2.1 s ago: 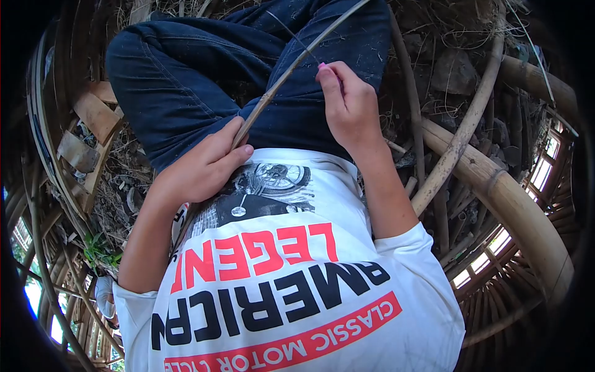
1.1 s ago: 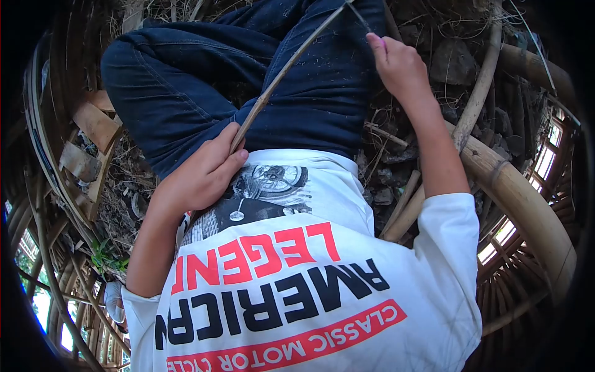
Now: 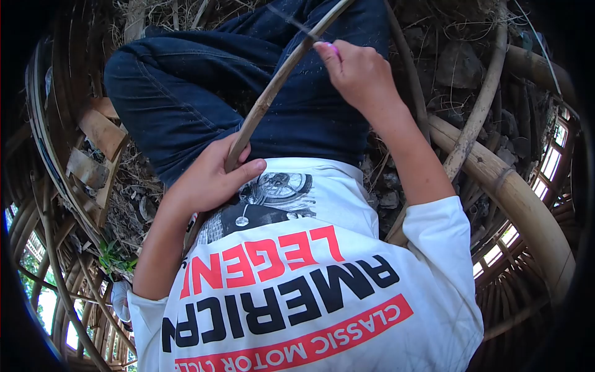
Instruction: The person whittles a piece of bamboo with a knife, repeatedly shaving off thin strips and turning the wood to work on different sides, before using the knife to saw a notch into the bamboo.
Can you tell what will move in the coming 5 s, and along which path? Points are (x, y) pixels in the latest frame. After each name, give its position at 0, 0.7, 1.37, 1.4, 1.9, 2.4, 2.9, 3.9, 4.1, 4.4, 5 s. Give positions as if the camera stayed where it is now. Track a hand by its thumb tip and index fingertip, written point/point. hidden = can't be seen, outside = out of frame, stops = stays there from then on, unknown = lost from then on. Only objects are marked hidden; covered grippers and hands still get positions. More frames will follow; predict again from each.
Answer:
long split bamboo strip: (265, 101) (267, 93) (268, 95) (266, 98) (267, 103) (266, 101) (262, 106) (274, 102) (273, 112) (271, 111) (287, 102)
knife with pink handle: (313, 37) (294, 52) (293, 58) (292, 59) (296, 66) (301, 55) (318, 29) (321, 62) (346, 51) (393, 20) (330, 63)
left hand: (262, 158)/(244, 161) (253, 142)/(240, 167) (249, 136)/(245, 154) (250, 137)/(245, 155) (250, 144)/(247, 161) (249, 145)/(244, 163) (245, 151)/(242, 169) (246, 148)/(252, 154) (255, 167)/(254, 139) (255, 173)/(254, 145) (256, 143)/(252, 153)
right hand: (317, 46)/(335, 58) (302, 60)/(322, 75) (299, 64)/(321, 77) (300, 64)/(321, 77) (301, 71)/(327, 78) (309, 62)/(333, 66) (330, 37)/(352, 45) (332, 74)/(342, 87) (351, 65)/(367, 79) (398, 37)/(406, 56) (340, 78)/(346, 90)

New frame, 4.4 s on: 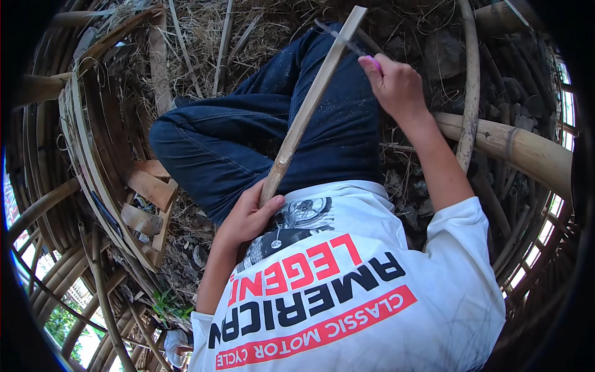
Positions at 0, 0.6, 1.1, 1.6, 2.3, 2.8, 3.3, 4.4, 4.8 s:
long split bamboo strip: (288, 149) (297, 139) (298, 144) (299, 144) (308, 149) stops
knife with pink handle: (353, 47) (317, 101) (316, 111) (320, 115) (332, 116) (334, 116) (337, 115) (335, 104) (337, 105)
left hand: (285, 198)/(282, 178) (280, 174)/(280, 184) (285, 180)/(271, 186) (283, 181)/(270, 190) (298, 189)/(283, 196) (298, 188)/(285, 194) (309, 196)/(294, 191) (296, 198)/(292, 185) (293, 194)/(291, 184)
right hand: (359, 60)/(378, 71) (325, 110)/(337, 117) (323, 117)/(337, 124) (325, 119)/(340, 130) (340, 121)/(354, 138) (342, 122)/(356, 138) (348, 132)/(359, 136) (347, 116)/(358, 121) (347, 115)/(357, 119)

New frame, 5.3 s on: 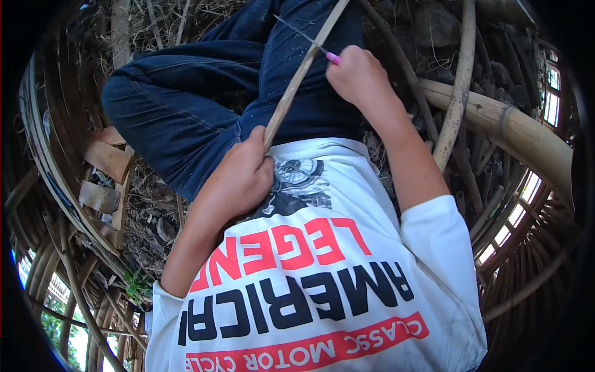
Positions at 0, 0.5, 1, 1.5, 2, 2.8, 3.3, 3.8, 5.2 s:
long split bamboo strip: (287, 98) (287, 98) (287, 99) (282, 101) (287, 93) (280, 82) (274, 80) (277, 89) (278, 87)
knife with pink handle: (318, 46) (322, 52) (333, 52) (337, 11) outside (395, 12) (342, 23) (310, 37) (304, 29)
left hand: (268, 156)/(266, 141) (269, 157)/(267, 142) (265, 161)/(264, 146) (266, 159)/(263, 148) (266, 157)/(263, 145) (262, 145)/(261, 129) (266, 148)/(266, 131) (271, 158)/(264, 145) (271, 156)/(263, 143)
right hand: (333, 61)/(343, 67) (334, 63)/(347, 69) (344, 62)/(354, 69) (350, 23)/(360, 28) (359, 7)/(367, 15) (382, 12)/(385, 24) (343, 28)/(351, 44) (316, 44)/(330, 55) (315, 35)/(328, 54)

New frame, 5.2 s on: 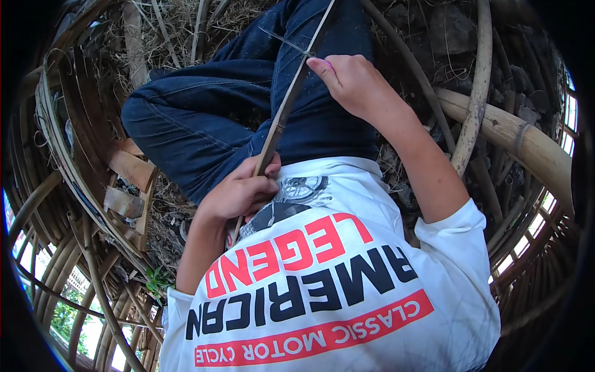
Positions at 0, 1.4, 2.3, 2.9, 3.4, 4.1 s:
long split bamboo strip: (282, 116) (282, 116) (286, 106) (286, 104) (290, 109) (292, 119)
knife with pink handle: (306, 53) (322, 48) outside (382, 24) (311, 78) (325, 85)
left hand: (276, 183)/(269, 171) (278, 183)/(273, 170) (279, 182)/(271, 169) (275, 168)/(272, 156) (275, 169)/(264, 162) (270, 176)/(263, 166)
right hand: (316, 60)/(333, 76) (330, 54)/(347, 68) outside/(367, 9) (384, 28)/(380, 40) (332, 86)/(348, 91) (342, 93)/(354, 97)

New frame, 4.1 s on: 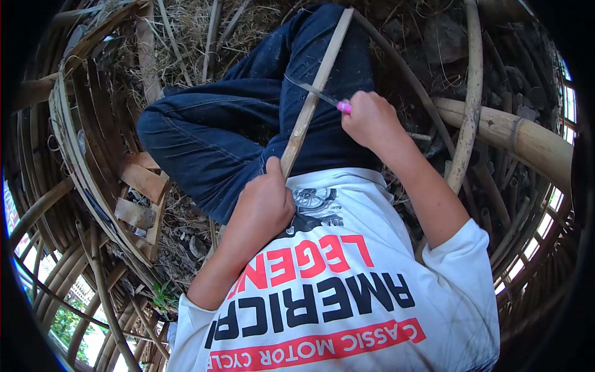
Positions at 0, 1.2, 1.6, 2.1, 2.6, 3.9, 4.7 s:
long split bamboo strip: (299, 131) (298, 128) (296, 132) (289, 143) (289, 134) stops
knife with pink handle: (328, 100) (323, 85) (321, 84) (364, 63) (341, 79) (324, 79) (321, 71)
left hand: (280, 184)/(274, 175) (280, 182)/(273, 173) (279, 186)/(272, 178) (275, 195)/(268, 187) (274, 187)/(269, 177) (277, 187)/(271, 175) (277, 186)/(273, 173)
right hand: (344, 106)/(355, 110) (338, 92)/(351, 95) (337, 93)/(349, 95) (372, 73)/(380, 80) (348, 89)/(358, 99) (339, 87)/(351, 86) (337, 80)/(350, 80)

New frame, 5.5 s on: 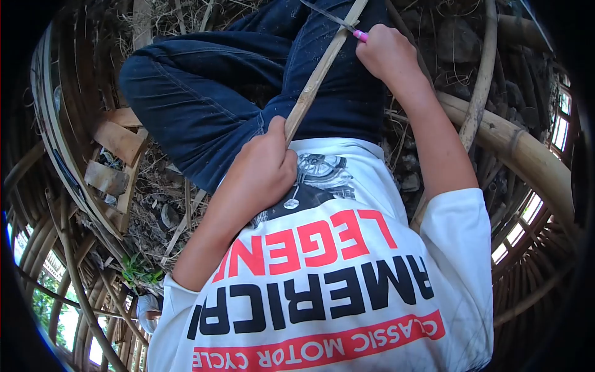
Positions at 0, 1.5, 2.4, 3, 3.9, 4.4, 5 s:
long split bamboo strip: (310, 91) (327, 66) (342, 66) (327, 55) (311, 83) (313, 87) (313, 81)
knife with pink handle: (347, 26) outside outside outside (355, 63) (351, 65) (343, 52)
left hand: (282, 147)/(279, 131) (286, 167)/(277, 149) (297, 174)/(282, 157) (301, 151)/(273, 148) (297, 132)/(290, 139) (294, 125)/(288, 142) (298, 120)/(287, 132)
right hand: (362, 37)/(373, 40) outside outside outside/(465, 8) (368, 66)/(372, 80) (362, 70)/(371, 86) (352, 59)/(364, 73)

